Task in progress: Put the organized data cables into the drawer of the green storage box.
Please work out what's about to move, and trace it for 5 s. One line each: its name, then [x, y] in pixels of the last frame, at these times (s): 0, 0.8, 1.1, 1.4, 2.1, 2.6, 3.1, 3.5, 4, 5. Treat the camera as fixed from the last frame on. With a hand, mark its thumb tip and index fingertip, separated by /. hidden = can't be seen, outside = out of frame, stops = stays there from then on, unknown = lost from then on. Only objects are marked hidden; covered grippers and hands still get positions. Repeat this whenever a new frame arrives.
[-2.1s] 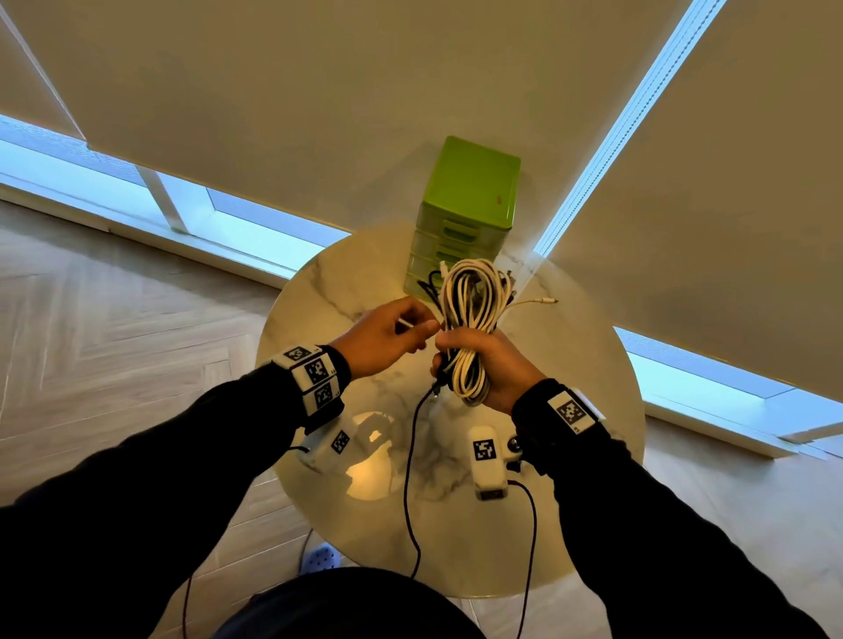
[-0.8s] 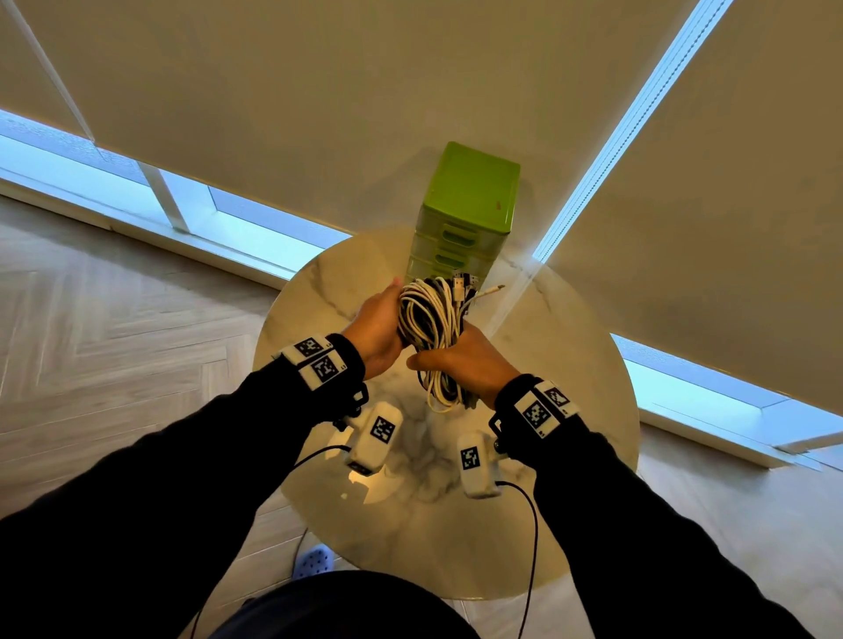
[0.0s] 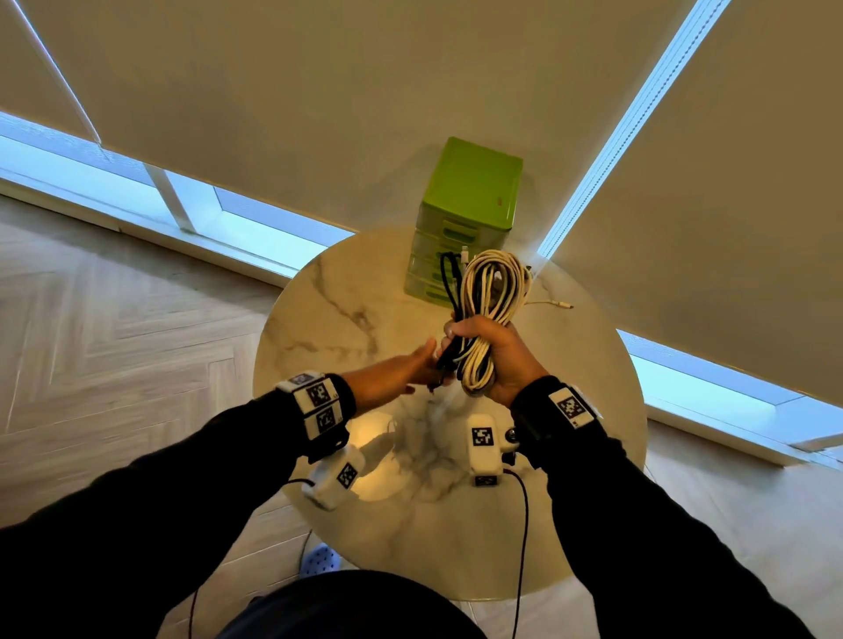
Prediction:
bundle of white and black data cables: [485, 318] [465, 349] [467, 336] [484, 328] [498, 339] [479, 375] [466, 365] [429, 316] [422, 318] [429, 323]
translucent drawer with green handle: [431, 290] [431, 290] [431, 290] [431, 290] [437, 298] [424, 327] [418, 339] stops
left hand: [434, 337]/[456, 364] [445, 367]/[448, 351] [432, 353]/[443, 343] [431, 316]/[434, 316] [434, 293]/[443, 296] [416, 357]/[427, 366] [401, 359]/[402, 360] [383, 350]/[385, 332] [389, 331]/[393, 323] [441, 308]/[439, 304]
right hand: [448, 331]/[446, 325] [450, 369]/[443, 355] [457, 358]/[453, 347] [471, 345]/[469, 334] [480, 352]/[480, 345] [460, 390]/[462, 377] [447, 382]/[448, 376] [405, 319]/[418, 324] [399, 319]/[436, 325] [441, 316]/[458, 298]

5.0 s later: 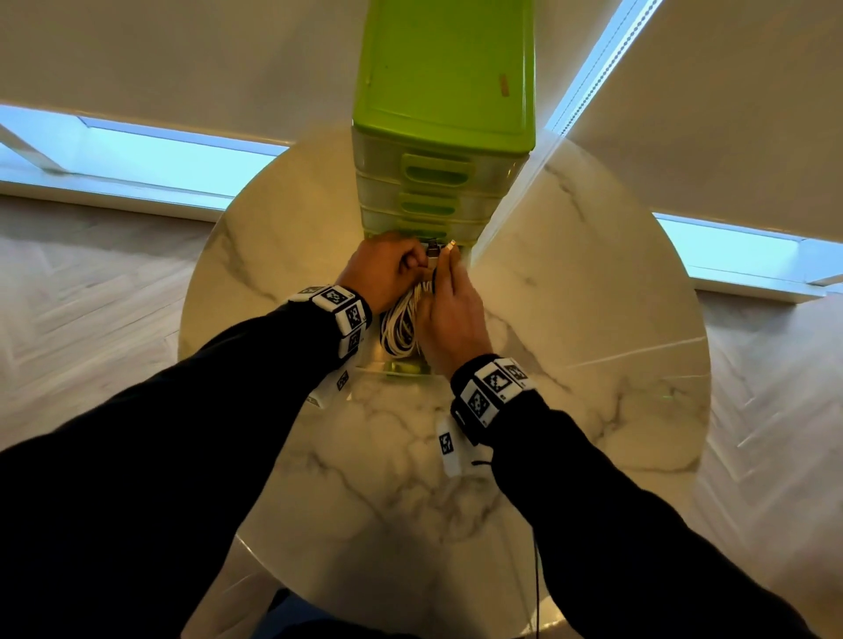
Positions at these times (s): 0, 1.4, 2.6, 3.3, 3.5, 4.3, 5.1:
bundle of white and black data cables: [414, 300] [411, 298] [404, 293] [409, 266] [411, 266] [425, 244] [436, 246]
translucent drawer with green handle: [406, 323] [406, 323] [406, 323] [406, 292] [411, 292] [417, 259] [423, 259]
left hand: [426, 273]/[422, 265] [399, 282]/[415, 248] [412, 251]/[365, 185] [394, 234]/[374, 170] [392, 234]/[372, 176] [396, 232]/[373, 171] [423, 246]/[370, 189]
right hand: [429, 291]/[449, 252] [386, 388]/[417, 282] [388, 385]/[397, 277] [398, 348]/[417, 273] [413, 335]/[424, 286] [456, 265]/[462, 261] [441, 262]/[470, 227]

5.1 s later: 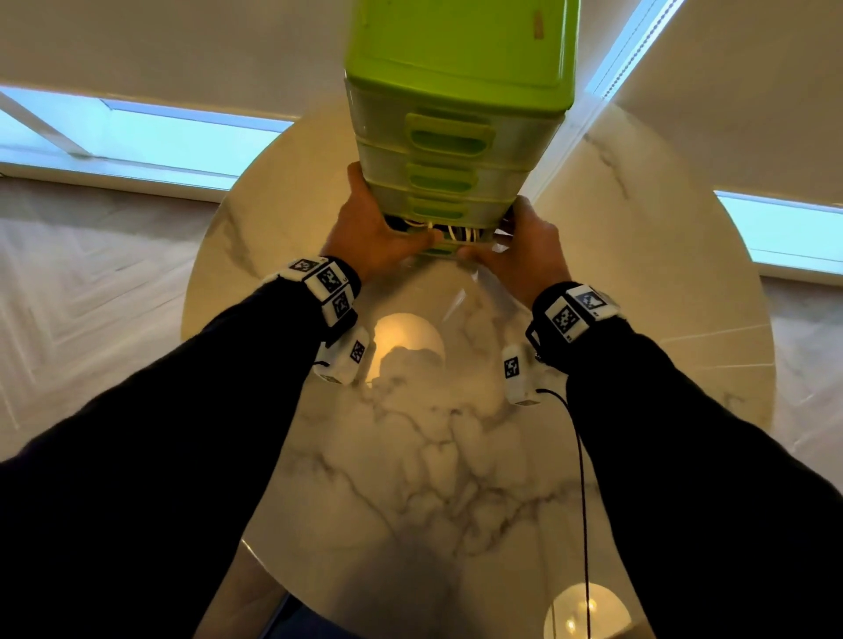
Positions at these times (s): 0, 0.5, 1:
left hand: [437, 231]/[379, 166] [424, 212]/[376, 169] [409, 239]/[381, 183]

